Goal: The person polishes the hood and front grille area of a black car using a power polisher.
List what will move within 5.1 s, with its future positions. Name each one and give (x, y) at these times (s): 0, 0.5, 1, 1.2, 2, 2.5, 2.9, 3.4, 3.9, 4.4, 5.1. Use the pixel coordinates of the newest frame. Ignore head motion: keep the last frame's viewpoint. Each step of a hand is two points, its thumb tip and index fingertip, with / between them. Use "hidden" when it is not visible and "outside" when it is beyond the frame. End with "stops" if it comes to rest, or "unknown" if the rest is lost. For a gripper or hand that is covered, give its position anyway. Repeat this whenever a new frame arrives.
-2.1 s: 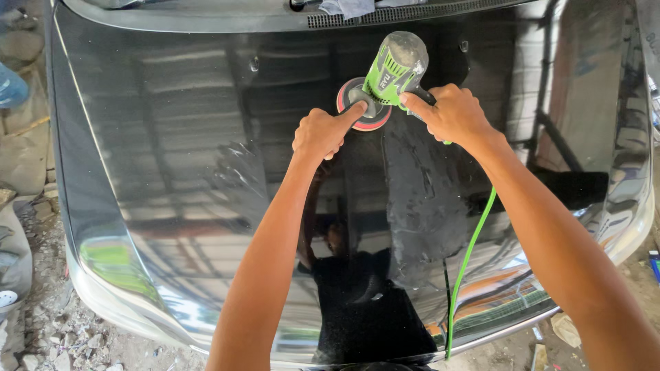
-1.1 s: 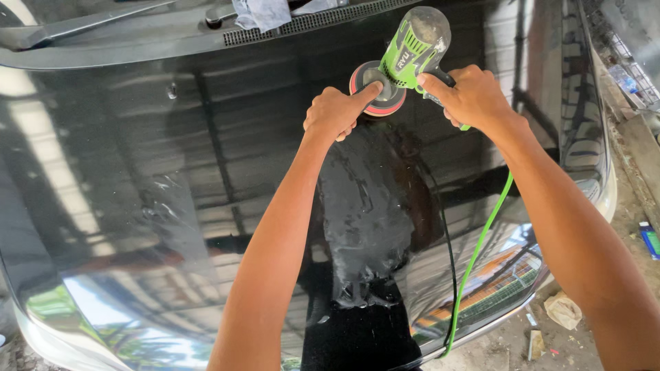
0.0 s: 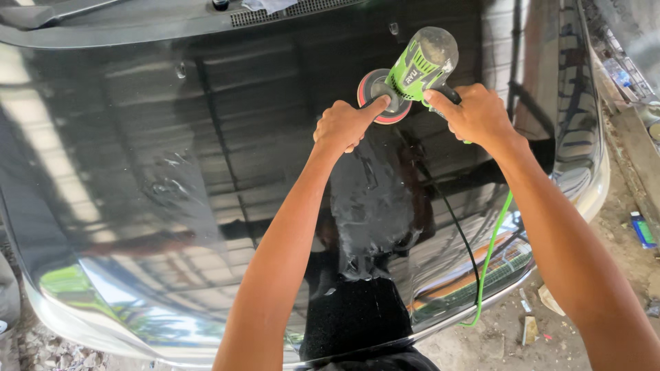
green power polisher: (414, 73) (364, 86) (323, 99) (303, 102) (222, 132) (236, 147) (286, 141) (343, 134) (395, 129) (438, 122) (470, 153)
left hand: (391, 101)/(360, 136) (345, 115)/(319, 152) (304, 130)/(282, 168) (282, 135)/(262, 173) (206, 167)/(194, 211) (221, 181)/(208, 227) (269, 173)/(251, 215) (323, 165)/(301, 202) (373, 158)/(345, 194) (415, 148)/(381, 180) (445, 176)/(406, 204)
right hand: (426, 99)/(451, 123) (381, 108)/(408, 129) (341, 121)/(376, 140) (320, 124)/(357, 141) (244, 153)/(288, 151) (261, 166)/(304, 166) (305, 161)/(346, 171) (360, 155)/(395, 172) (408, 151)/(433, 170) (450, 144)/(475, 171) (482, 178)/(502, 207)

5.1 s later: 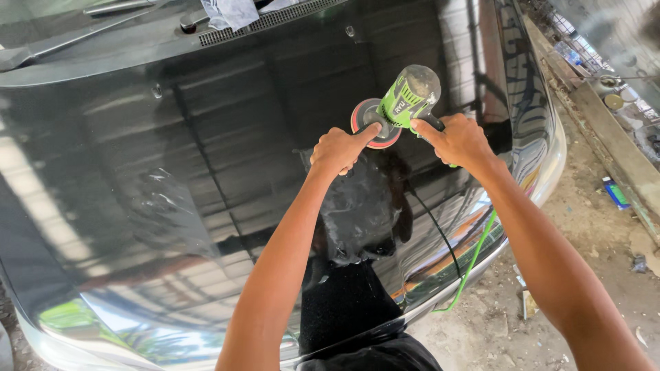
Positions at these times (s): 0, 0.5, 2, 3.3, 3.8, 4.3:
green power polisher: (400, 105) (373, 125) (193, 162) (267, 185) (345, 190) (406, 193)
left hand: (381, 128)/(353, 159) (356, 148)/(330, 179) (178, 195)/(169, 236) (250, 218)/(234, 255) (327, 224)/(306, 254) (387, 223)/(363, 256)
right hand: (414, 126)/(438, 152) (388, 144)/(413, 166) (215, 178)/(262, 183) (287, 204)/(325, 210) (363, 212)/(398, 228) (427, 214)/(449, 223)

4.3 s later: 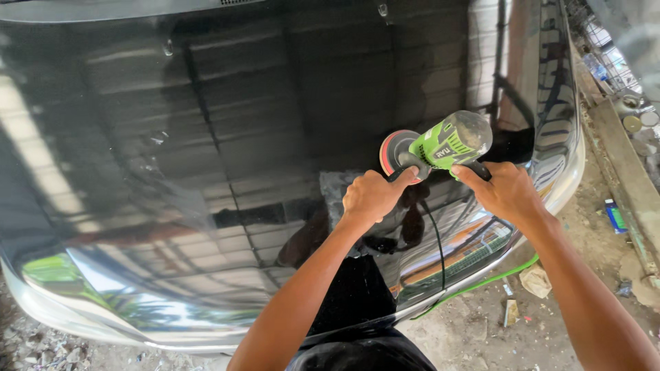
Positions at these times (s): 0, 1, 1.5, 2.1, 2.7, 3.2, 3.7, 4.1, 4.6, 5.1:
green power polisher: (439, 147) (433, 48) (465, 198) (489, 280) (454, 199) (452, 127) (448, 46) outside outside (454, 40)
left hand: (417, 172)/(386, 204) (411, 74)/(386, 114) (446, 231)/(412, 256) (471, 316)/(444, 334) (439, 233)/(414, 265) (435, 158)/(410, 198) (428, 78)/(403, 123) (421, 14)/(399, 62) outside (431, 72)/(408, 120)
right hand: (457, 170)/(474, 184) (448, 71)/(474, 93) (488, 226)/(510, 230) (518, 312)/(529, 299) (481, 225)/(497, 215) (475, 152)/(496, 147) (471, 69)/(484, 72) (463, 10)/(495, 35) outside (476, 64)/(486, 63)

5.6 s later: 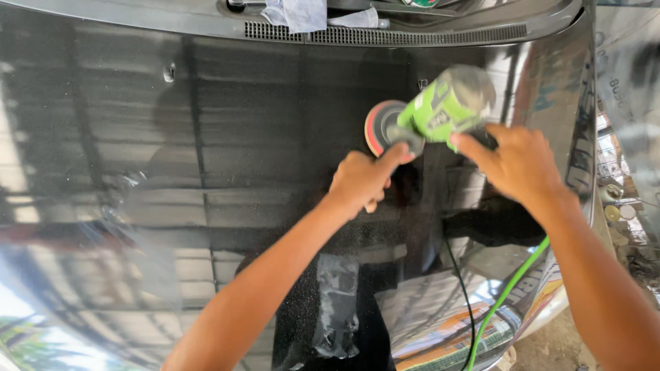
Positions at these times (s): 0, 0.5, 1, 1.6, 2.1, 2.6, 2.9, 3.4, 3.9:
green power polisher: (435, 111) (411, 67) (409, 212) (419, 118) (423, 26) (402, 41) (393, 136) (397, 162) (372, 30)
left hand: (407, 148)/(380, 189) (380, 104)/(358, 149) (386, 253)/(369, 295) (392, 153)/(372, 194) (393, 60)/(375, 99) (372, 78)/(351, 121) (369, 172)/(350, 214) (372, 197)/(354, 238) (345, 61)/(330, 102)
right hand: (455, 143)/(480, 142) (432, 101)/(469, 102) (436, 243)/(461, 234) (440, 151)/(468, 150) (440, 54)/(469, 70) (419, 71)/(461, 80) (415, 165)/(443, 164) (420, 192)/(447, 191) (392, 61)/(428, 73)

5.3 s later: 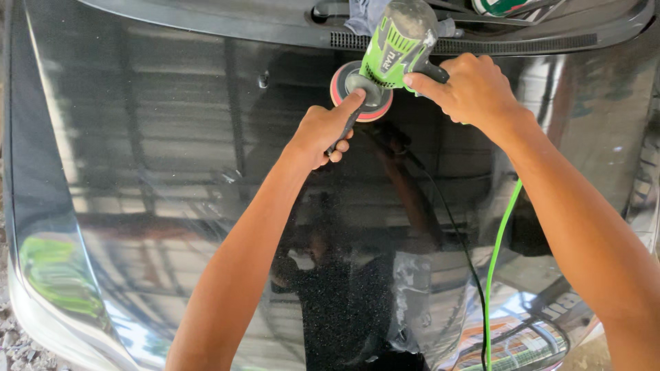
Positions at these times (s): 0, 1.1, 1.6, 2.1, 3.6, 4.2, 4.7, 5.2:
green power polisher: (390, 57) (524, 223) (534, 370) outside (549, 340) outside outside outside
left hand: (362, 91)/(344, 134) (494, 256)/(458, 293) outside outside outside outside outside outside
right hand: (407, 84)/(450, 103) (546, 258)/(568, 257) outside outside outside/(590, 367) outside outside outside

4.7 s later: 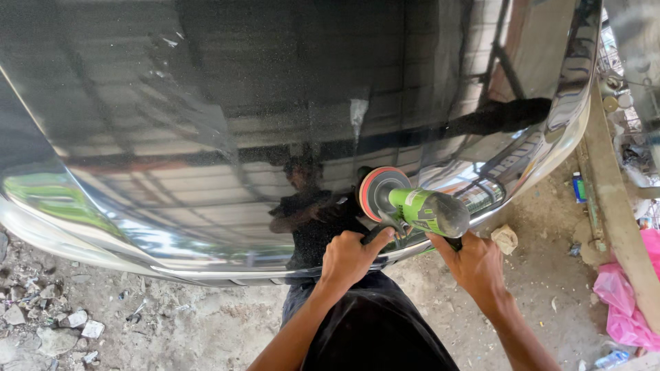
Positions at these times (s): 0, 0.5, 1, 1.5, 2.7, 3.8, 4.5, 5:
green power polisher: (416, 206) (318, 229) (336, 232) (348, 194) (365, 111) (375, 183) (263, 202) (362, 206)
left hand: (393, 234)/(364, 256) (292, 258)/(266, 279) (314, 259)/(291, 285) (325, 222)/(301, 250) (339, 135)/(314, 166) (349, 204)/(318, 223) (242, 229)/(220, 257) (324, 227)/(302, 231)
right hand: (433, 237)/(448, 241) (336, 264)/(357, 253) (362, 266)/(373, 247) (374, 225)/(385, 210) (388, 139)/(399, 143) (398, 218)/(409, 208) (287, 237)/(300, 217) (381, 243)/(388, 246)

